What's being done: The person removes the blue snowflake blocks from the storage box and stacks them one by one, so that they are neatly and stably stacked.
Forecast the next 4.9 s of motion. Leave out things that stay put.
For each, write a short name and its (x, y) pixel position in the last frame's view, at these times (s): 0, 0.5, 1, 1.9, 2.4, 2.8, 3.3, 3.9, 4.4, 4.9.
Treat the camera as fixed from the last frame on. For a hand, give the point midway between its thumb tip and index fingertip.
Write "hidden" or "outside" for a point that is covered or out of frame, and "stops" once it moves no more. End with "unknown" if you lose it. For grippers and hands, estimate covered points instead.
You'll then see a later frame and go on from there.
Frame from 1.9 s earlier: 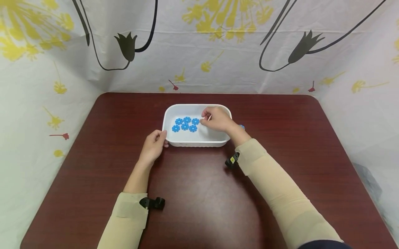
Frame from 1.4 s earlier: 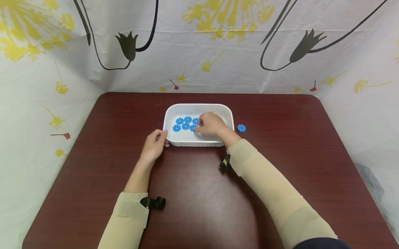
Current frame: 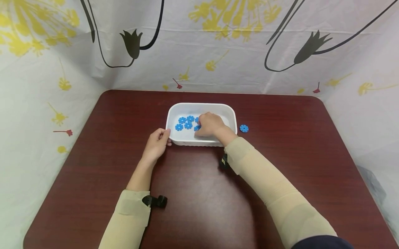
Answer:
blue snowflake block: (197, 129) (200, 127) (206, 122) (218, 114) (231, 113) (238, 114) (245, 117) (247, 124) (245, 127) (245, 127)
right hand: (203, 131) (205, 129) (210, 123) (224, 116) (235, 115) (243, 116) (250, 119) (251, 126) stops

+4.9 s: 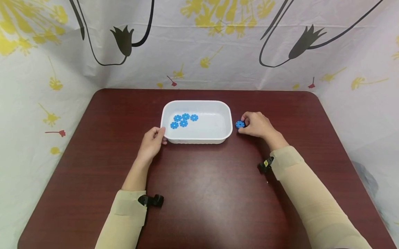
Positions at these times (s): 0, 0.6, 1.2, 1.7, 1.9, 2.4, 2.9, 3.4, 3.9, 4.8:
right hand: (245, 125) (244, 112) (231, 105) (214, 107) (209, 109) (202, 113) (198, 117) (197, 121) (200, 126) (204, 119)

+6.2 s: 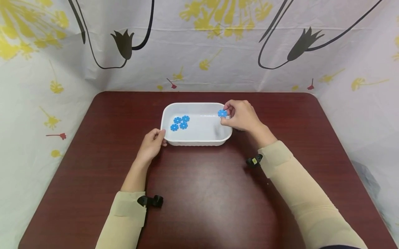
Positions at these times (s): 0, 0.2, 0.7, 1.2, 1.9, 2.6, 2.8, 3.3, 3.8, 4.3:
blue snowflake block: (223, 113) (226, 113) (236, 112) (242, 115) (242, 123) (241, 125) stops
right hand: (227, 115) (231, 115) (241, 114) (247, 117) (247, 124) (245, 126) (245, 126) (246, 114) (231, 106) (213, 111)

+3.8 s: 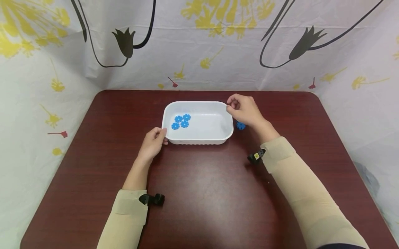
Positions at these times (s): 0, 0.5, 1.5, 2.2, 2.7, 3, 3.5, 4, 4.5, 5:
blue snowflake block: (185, 124) (185, 124) (185, 124) (184, 124) (185, 127) (185, 129) (187, 128) (194, 120) (191, 136) (191, 137)
right hand: (232, 105) (214, 110) (192, 120) (188, 125) (190, 127) (190, 130) (192, 130) (199, 122) (202, 126) (195, 135)

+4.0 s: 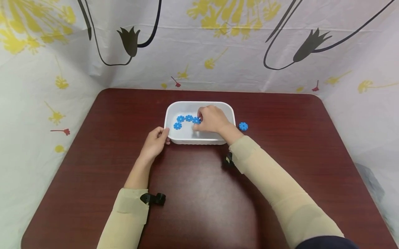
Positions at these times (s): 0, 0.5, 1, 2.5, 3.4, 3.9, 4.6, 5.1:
blue snowflake block: (197, 120) (194, 136) (193, 137) (202, 128) (214, 117) (225, 114) (240, 113) (245, 120)
right hand: (201, 123) (205, 126) (198, 136) (207, 129) (219, 120) (230, 117) (246, 116) (250, 123)

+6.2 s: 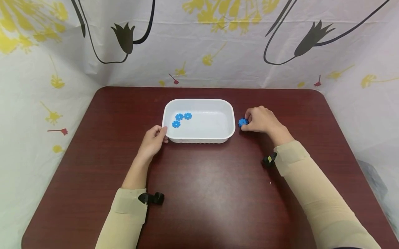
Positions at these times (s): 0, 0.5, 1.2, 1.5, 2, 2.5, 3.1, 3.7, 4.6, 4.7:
blue snowflake block: (188, 116) (188, 116) (188, 116) (188, 116) (188, 116) (188, 116) (188, 116) (189, 118) (191, 126) (192, 126)
right hand: (249, 123) (248, 112) (245, 116) (245, 110) (234, 102) (214, 108) (200, 113) (194, 119) (196, 128) (197, 129)

